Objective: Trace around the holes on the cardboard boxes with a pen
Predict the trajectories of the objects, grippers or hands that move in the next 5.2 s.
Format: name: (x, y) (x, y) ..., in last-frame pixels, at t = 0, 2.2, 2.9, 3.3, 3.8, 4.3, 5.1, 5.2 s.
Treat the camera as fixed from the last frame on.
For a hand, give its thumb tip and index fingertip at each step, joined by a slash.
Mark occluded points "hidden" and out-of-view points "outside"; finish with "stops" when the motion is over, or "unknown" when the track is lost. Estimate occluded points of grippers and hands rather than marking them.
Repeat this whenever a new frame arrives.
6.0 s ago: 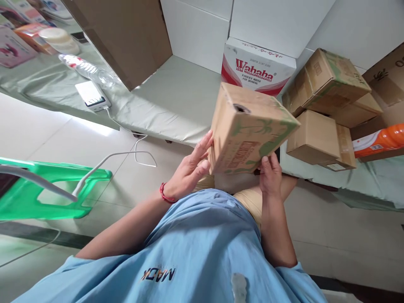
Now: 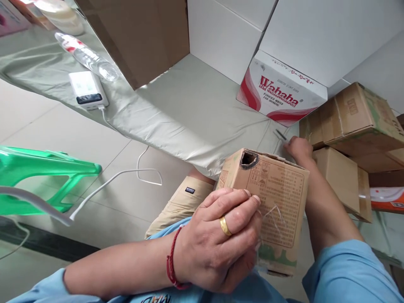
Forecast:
brown and green coconut carton: (268, 206) (254, 228) (248, 228) stops
clear pen with black tip: (281, 136) (332, 285) (301, 246) (295, 241) (310, 244) (309, 243) (289, 241) (287, 239)
left hand: (251, 241)/(264, 224) (242, 261)/(252, 249) (244, 263)/(254, 239) (243, 263)/(259, 241) (242, 264)/(253, 243) stops
right hand: (287, 144)/(293, 144) (355, 277)/(299, 231) (259, 211)/(253, 225) (249, 210)/(250, 216) (268, 206)/(258, 209) (268, 206)/(262, 207) (248, 206)/(247, 204) (249, 205)/(246, 204)

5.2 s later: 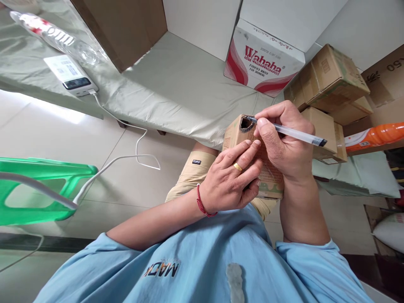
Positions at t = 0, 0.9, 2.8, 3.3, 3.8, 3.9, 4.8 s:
brown and green coconut carton: (256, 156) (256, 156) (264, 152) (263, 154) (264, 150) (265, 146) (264, 138)
black smartphone: hidden hidden hidden hidden hidden (329, 157) (325, 149)
left hand: (257, 182)/(263, 163) (257, 183)/(263, 165) (264, 194)/(264, 156) (261, 193)/(264, 160) (262, 190)/(265, 156) (268, 188)/(268, 151) (266, 176)/(272, 148)

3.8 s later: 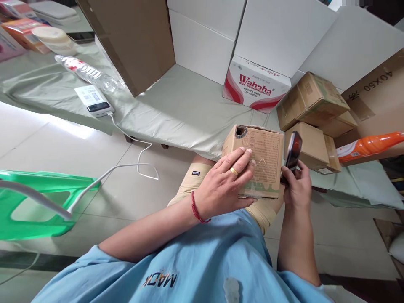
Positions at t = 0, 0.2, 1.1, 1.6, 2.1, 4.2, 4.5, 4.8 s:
brown and green coconut carton: (256, 161) (256, 157) (254, 150) (231, 120) (195, 126) hidden (178, 85) (183, 83)
black smartphone: hidden (307, 165) (296, 157) (279, 158) (272, 158) (268, 159) stops
left hand: (255, 198)/(256, 166) (260, 196)/(258, 162) (258, 184)/(261, 158) (232, 139)/(230, 113) (161, 120)/(170, 123) unknown

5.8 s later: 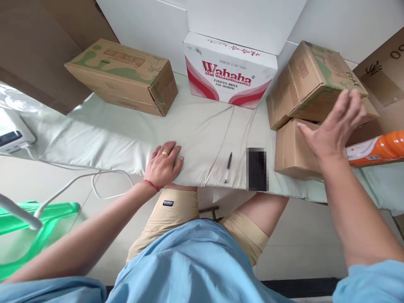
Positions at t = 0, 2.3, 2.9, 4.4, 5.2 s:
brown and green coconut carton marked 2422: (312, 82) (195, 142) (195, 153) (200, 142) (197, 124)
left hand: (182, 156)/(181, 147) (174, 167)/(176, 163) (164, 173)/(164, 167) (167, 171)/(180, 174) (153, 157)/(169, 159)
right hand: (295, 129)/(341, 94) (242, 154)/(239, 155) (250, 177)/(244, 178) (237, 168)/(235, 162) (244, 170)/(240, 150)

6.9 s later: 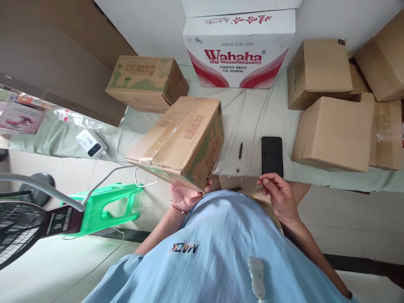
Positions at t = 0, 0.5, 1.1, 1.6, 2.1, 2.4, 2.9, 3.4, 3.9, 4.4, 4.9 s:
brown and green coconut carton marked 2422: (182, 141) (186, 123) (190, 125) (206, 145) (202, 153) (210, 154) (204, 153) stops
clear pen with black tip: (239, 157) (239, 157) (239, 157) (244, 155) (249, 155) (267, 161) (277, 169) (278, 141) (253, 128) (249, 128) (251, 131)
left hand: (180, 171)/(210, 169) (164, 176)/(188, 160) (198, 183)/(155, 157) (197, 183)/(191, 176) (189, 183)/(190, 183) (188, 188)/(187, 182) (234, 161)/(237, 148) (236, 159)/(241, 146) (237, 160)/(238, 144) stops
right hand: (264, 179)/(261, 179) (265, 179)/(263, 179) (265, 178)/(261, 179) (246, 168)/(247, 153) (250, 157)/(250, 156) (267, 158)/(268, 146) (290, 160)/(288, 172) (257, 138)/(261, 138) (244, 127)/(244, 128) (241, 128)/(241, 130) (243, 132)/(242, 134)

